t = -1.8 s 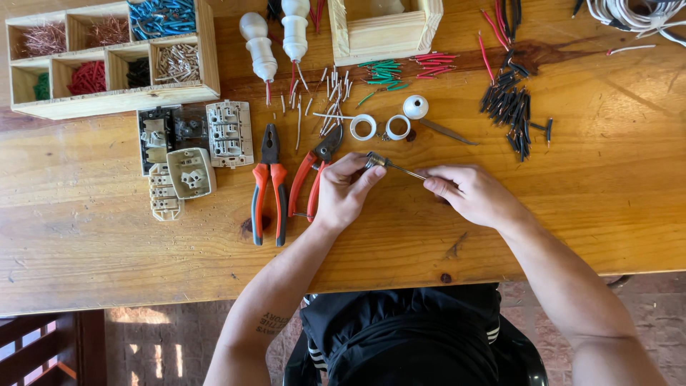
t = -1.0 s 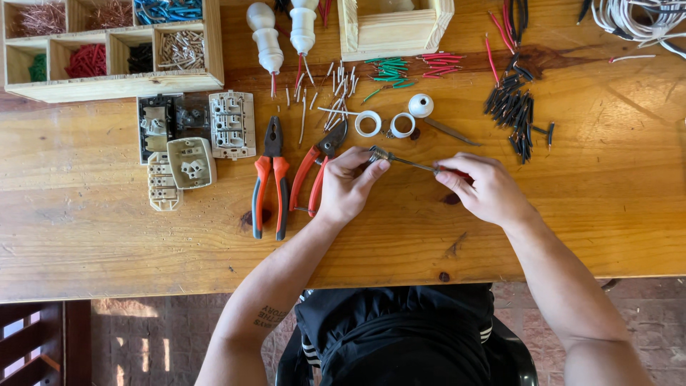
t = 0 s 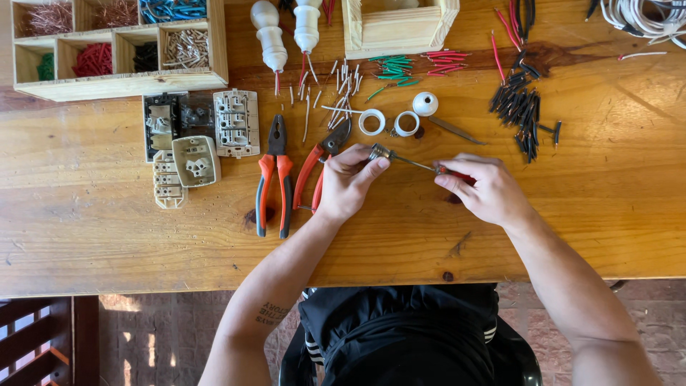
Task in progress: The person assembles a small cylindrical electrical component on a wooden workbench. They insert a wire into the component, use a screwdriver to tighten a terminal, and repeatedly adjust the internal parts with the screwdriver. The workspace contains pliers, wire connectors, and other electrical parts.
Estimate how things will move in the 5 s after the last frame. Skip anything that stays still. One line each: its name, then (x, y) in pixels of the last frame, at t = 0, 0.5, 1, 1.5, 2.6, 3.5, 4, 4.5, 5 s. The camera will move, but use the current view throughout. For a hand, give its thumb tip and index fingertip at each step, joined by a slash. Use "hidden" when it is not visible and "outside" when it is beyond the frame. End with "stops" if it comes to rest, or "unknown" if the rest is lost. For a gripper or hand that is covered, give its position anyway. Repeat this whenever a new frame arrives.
red-handled screwdriver: (435, 169) (433, 177) (437, 175) (439, 173) (440, 169) (438, 172) (434, 175) (445, 159) (444, 152)
left hand: (388, 161)/(385, 163) (391, 164)/(388, 165) (389, 164)/(389, 163) (391, 161)/(392, 161) (390, 165)/(391, 165) (391, 162)/(390, 166) (391, 161)/(391, 162) (372, 145)/(377, 145) (392, 167)/(388, 161)
right hand: (434, 177)/(434, 169) (439, 176)/(439, 193) (439, 169)/(446, 201) (435, 180)/(437, 170) (436, 179)/(434, 174) (433, 176)/(434, 180) (432, 183)/(429, 181) (439, 169)/(437, 157) (417, 170)/(420, 163)

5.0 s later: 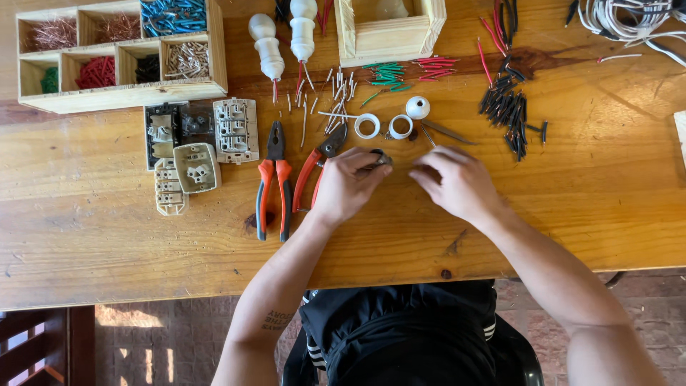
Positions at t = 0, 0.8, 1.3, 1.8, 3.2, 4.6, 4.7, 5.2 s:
small cylindrical metal lamp socket core: (382, 160) (367, 151) (384, 171) (390, 179) (386, 174) (383, 185) stops
left hand: (389, 167)/(384, 161) (367, 146)/(369, 145) (393, 180)/(388, 171) (392, 184)/(389, 173) (384, 187)/(387, 177) (377, 197)/(382, 186) (374, 196)/(381, 185) (382, 202)/(382, 194)
right hand: (412, 170)/(415, 163) (372, 164)/(377, 144) (385, 170)/(386, 158) (385, 173)/(395, 167) (379, 177)/(389, 169) (377, 185)/(385, 176) stops

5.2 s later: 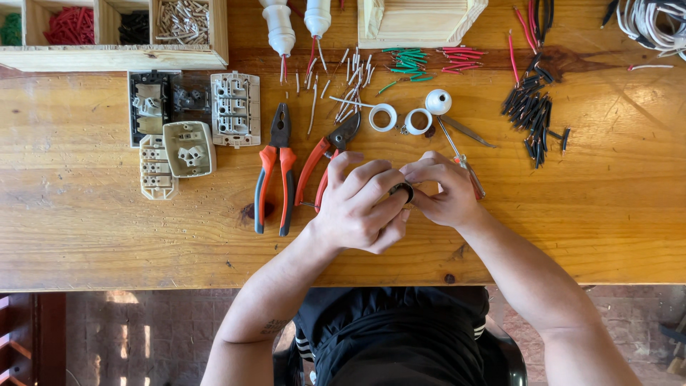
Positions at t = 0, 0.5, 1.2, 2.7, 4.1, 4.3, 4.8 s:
small cylindrical metal lamp socket core: (403, 193) (402, 192) (401, 191) (403, 207) (376, 205) (380, 207) (398, 211)
left hand: (404, 211)/(402, 200) (389, 219)/(399, 198) (410, 208)/(401, 196) (378, 196)/(404, 198) (359, 197)/(377, 205) (365, 197)/(382, 205) (385, 201)/(396, 205)
right hand: (393, 189)/(406, 181) (392, 191)/(405, 181) (392, 189)/(405, 180) (408, 223)/(413, 204) (411, 196)/(414, 194) (407, 194)/(416, 193) (409, 209)/(419, 212)

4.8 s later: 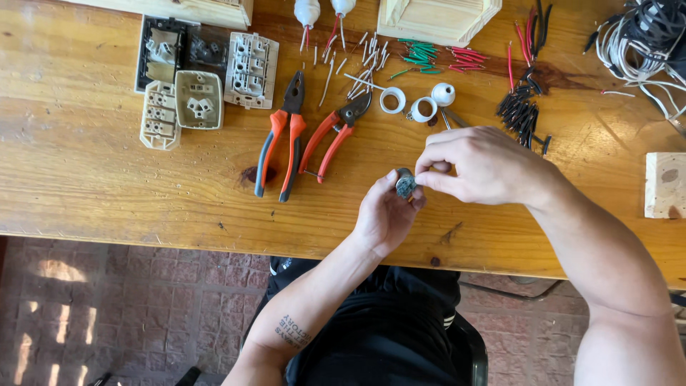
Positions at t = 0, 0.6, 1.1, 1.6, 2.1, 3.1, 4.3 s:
small cylindrical metal lamp socket core: (405, 183) (405, 182) (390, 176) (394, 177) (394, 180) (400, 186) (399, 187)
red-handled screwdriver: (447, 122) (447, 122) (447, 122) (480, 176) (429, 153) stops
metal tweezers: (458, 119) (458, 119) (458, 119) (458, 119) (462, 126) (445, 204) (443, 197)
left hand: (394, 173)/(404, 178) (395, 171)/(405, 175) (379, 165)/(394, 172) (378, 166)/(393, 174) (383, 171)/(398, 179) (386, 176)/(403, 182) (388, 179)/(403, 180)
right hand: (423, 174)/(431, 179) (418, 175)/(426, 176) (459, 156)/(468, 152) (479, 182)/(480, 171) (471, 135)/(474, 119) (430, 196)/(441, 200) (424, 190)/(436, 191)

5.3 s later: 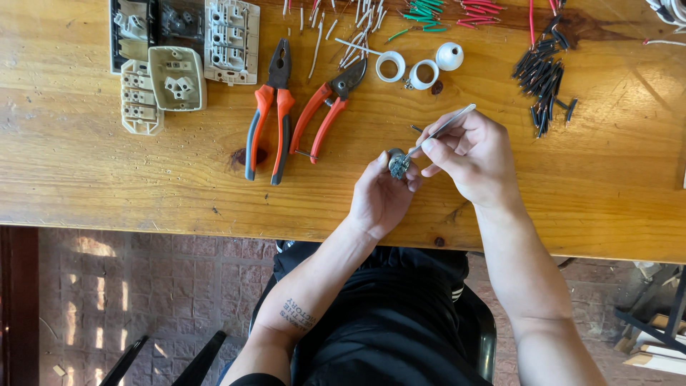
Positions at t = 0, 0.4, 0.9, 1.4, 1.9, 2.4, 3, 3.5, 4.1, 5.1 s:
small cylindrical metal lamp socket core: (398, 163) (395, 161) (395, 161) (394, 162) (399, 167) (397, 168) (399, 174) stops
metal tweezers: (443, 128) (441, 132) (443, 132) (443, 156) (447, 133) (445, 160) (450, 192) (460, 183) (445, 189) (444, 203)
left hand: (384, 155)/(403, 155) (378, 152)/(399, 155) (379, 152)/(397, 158) (377, 154)/(397, 157) (382, 157)/(399, 159) (383, 157)/(400, 159) (384, 163)/(405, 168) stops
right hand: (424, 144)/(430, 134) (425, 146)/(432, 134) (427, 145)/(434, 135) (419, 161)/(430, 154) (429, 147)/(435, 140) (420, 166)/(430, 160) (426, 185)/(437, 185) (432, 180)/(447, 179) (427, 184)/(427, 184) (422, 188)/(432, 194)

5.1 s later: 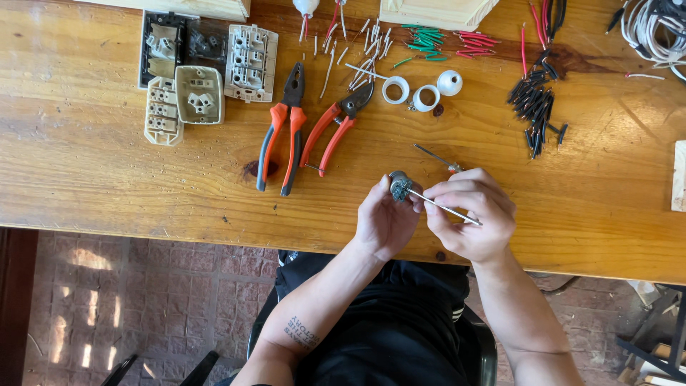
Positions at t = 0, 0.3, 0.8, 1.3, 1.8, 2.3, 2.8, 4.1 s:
metal tweezers: (445, 208) (448, 207) (453, 208) (447, 205) (441, 163) (440, 188) (445, 191) (440, 152)
right hand: (424, 196)/(433, 202) (425, 197)/(434, 202) (434, 196)/(435, 200) (424, 198)/(420, 201) (424, 175)/(425, 173) (421, 190)/(420, 190) (425, 189)/(423, 191) (427, 159)/(429, 154)

